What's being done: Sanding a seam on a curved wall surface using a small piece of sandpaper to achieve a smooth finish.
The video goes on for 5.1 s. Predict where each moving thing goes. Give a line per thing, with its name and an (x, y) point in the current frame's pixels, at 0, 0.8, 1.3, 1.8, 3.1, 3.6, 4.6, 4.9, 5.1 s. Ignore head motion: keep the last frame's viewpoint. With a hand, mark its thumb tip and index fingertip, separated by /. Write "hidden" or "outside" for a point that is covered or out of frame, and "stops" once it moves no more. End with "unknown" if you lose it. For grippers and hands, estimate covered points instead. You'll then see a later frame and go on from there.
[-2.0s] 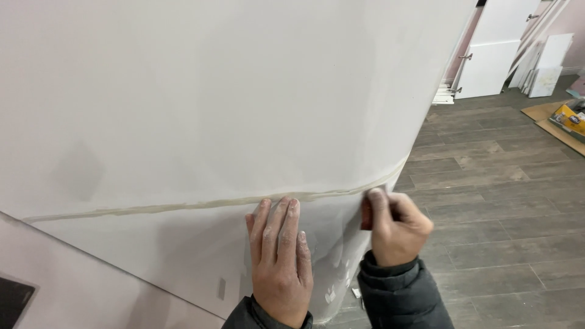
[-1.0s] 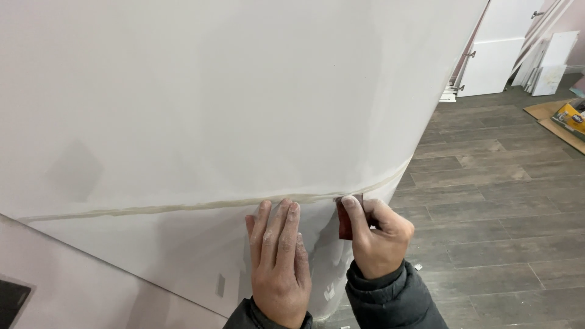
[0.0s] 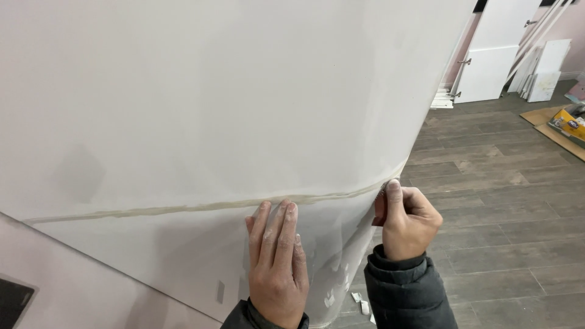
small folded red-brown sandpaper: (380, 207) (372, 200) (378, 201) (374, 204) (354, 212) (344, 214) (362, 208) (369, 208) (374, 207)
left hand: (295, 239)/(293, 211) (296, 237)/(292, 210) (294, 236)/(286, 211) (294, 237)/(287, 211) (295, 237)/(292, 210) (294, 239)/(291, 209) (303, 243)/(313, 217) (326, 238)/(330, 216) (311, 237)/(307, 211)
right hand: (395, 181)/(383, 204) (384, 178)/(374, 203) (391, 175)/(380, 200) (386, 179)/(375, 207) (350, 193)/(352, 204) (344, 195)/(349, 214) (371, 189)/(366, 214) (377, 188)/(372, 212) (386, 183)/(376, 206)

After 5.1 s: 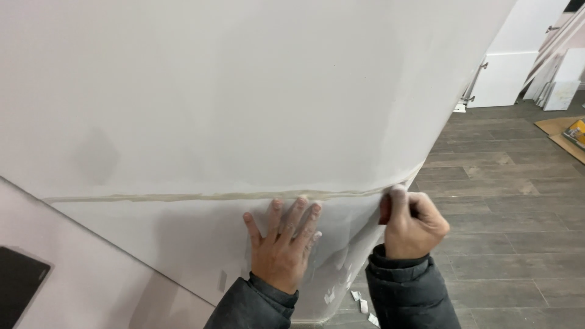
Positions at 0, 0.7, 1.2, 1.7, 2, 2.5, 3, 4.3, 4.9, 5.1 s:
small folded red-brown sandpaper: (386, 207) (398, 201) (376, 207) (390, 204) (371, 238) (344, 269) (268, 277) (428, 262) (324, 233) (314, 231)
left hand: (319, 233)/(317, 207) (310, 224)/(285, 194) (290, 223)/(254, 192) (295, 222)/(254, 195) (284, 220)/(231, 196) (337, 275)/(332, 254) (256, 293)/(249, 286) (356, 226)/(347, 188) (282, 226)/(254, 186) (286, 224)/(266, 189)
right hand: (399, 183)/(388, 206) (413, 177)/(402, 207) (381, 185)/(379, 205) (394, 179)/(389, 208) (375, 216)/(376, 237) (346, 260)/(344, 255) (281, 281)/(282, 274) (450, 258)/(447, 256) (328, 229)/(324, 232) (314, 229)/(313, 227)

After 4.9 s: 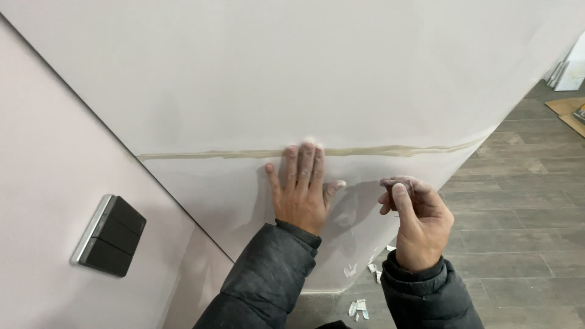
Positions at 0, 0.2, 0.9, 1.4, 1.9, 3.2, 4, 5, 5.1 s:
small folded red-brown sandpaper: (395, 189) (383, 188) (365, 191) (365, 187) (364, 183) (309, 165) (337, 164) (333, 163) (328, 165)
left hand: (344, 186)/(318, 148) (347, 185)/(330, 151) (345, 184)/(329, 152) (344, 182)/(329, 150) (334, 183)/(325, 156) (298, 192)/(281, 167) stops
right hand: (399, 185)/(394, 189) (383, 186)/(381, 185) (360, 191)/(363, 190) (360, 186)/(365, 188) (360, 182)/(367, 187) (305, 155)/(310, 176) (341, 156)/(341, 180) (335, 157)/(330, 174) (330, 160)/(326, 177)

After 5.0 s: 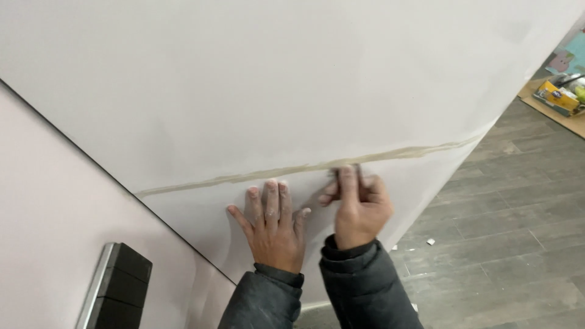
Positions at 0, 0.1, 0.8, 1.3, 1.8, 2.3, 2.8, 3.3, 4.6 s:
small folded red-brown sandpaper: (346, 175) (342, 177) (373, 174) (348, 174) (310, 184) (369, 174) (310, 182) (363, 174) (472, 185)
left hand: (310, 210)/(284, 184) (310, 208)/(285, 185) (304, 208)/(290, 186) (300, 207)/(286, 185) (299, 206)/(285, 187) (296, 206)/(287, 186) (296, 207)/(282, 188) (292, 208)/(284, 189) (326, 208)/(305, 178)
right hand: (347, 168)/(345, 186) (343, 172)/(342, 190) (379, 163)/(374, 184) (349, 167)/(351, 181) (311, 176)/(316, 201) (376, 163)/(368, 183) (313, 173)/(314, 198) (367, 166)/(362, 184) (492, 172)/(475, 205)

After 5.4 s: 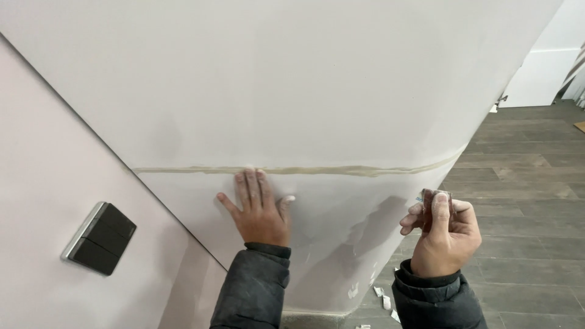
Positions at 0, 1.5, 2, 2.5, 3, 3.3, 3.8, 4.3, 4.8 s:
small folded red-brown sandpaper: (432, 206) (471, 214) outside outside outside outside (551, 256) (544, 191) outside
left hand: (293, 197)/(260, 170) (480, 225)/(470, 200) (562, 274)/outside outside (570, 310)/outside outside (546, 241)/(549, 243) (544, 182)/(541, 175) outside
right hand: (443, 195)/(435, 211) (470, 217)/(477, 212) outside outside outside outside (547, 257)/(545, 258) (546, 203)/(543, 193) outside

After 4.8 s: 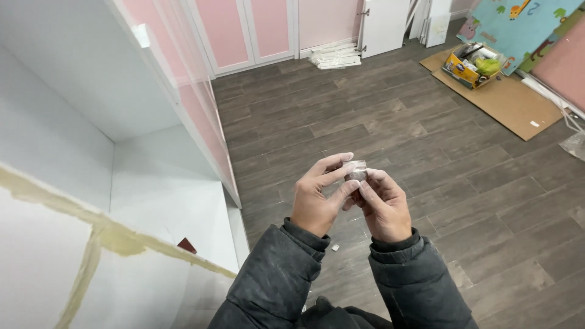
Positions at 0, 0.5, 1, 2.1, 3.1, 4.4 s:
small folded red-brown sandpaper: (356, 173) (374, 161) (349, 157) (214, 230) outside outside
left hand: (361, 181)/(356, 165) (369, 156)/(371, 154) (343, 146)/(344, 148) (185, 250)/(193, 247) outside outside
right hand: (359, 184)/(357, 172) (368, 159)/(372, 148) (347, 147)/(350, 150) (227, 221)/(229, 220) outside outside

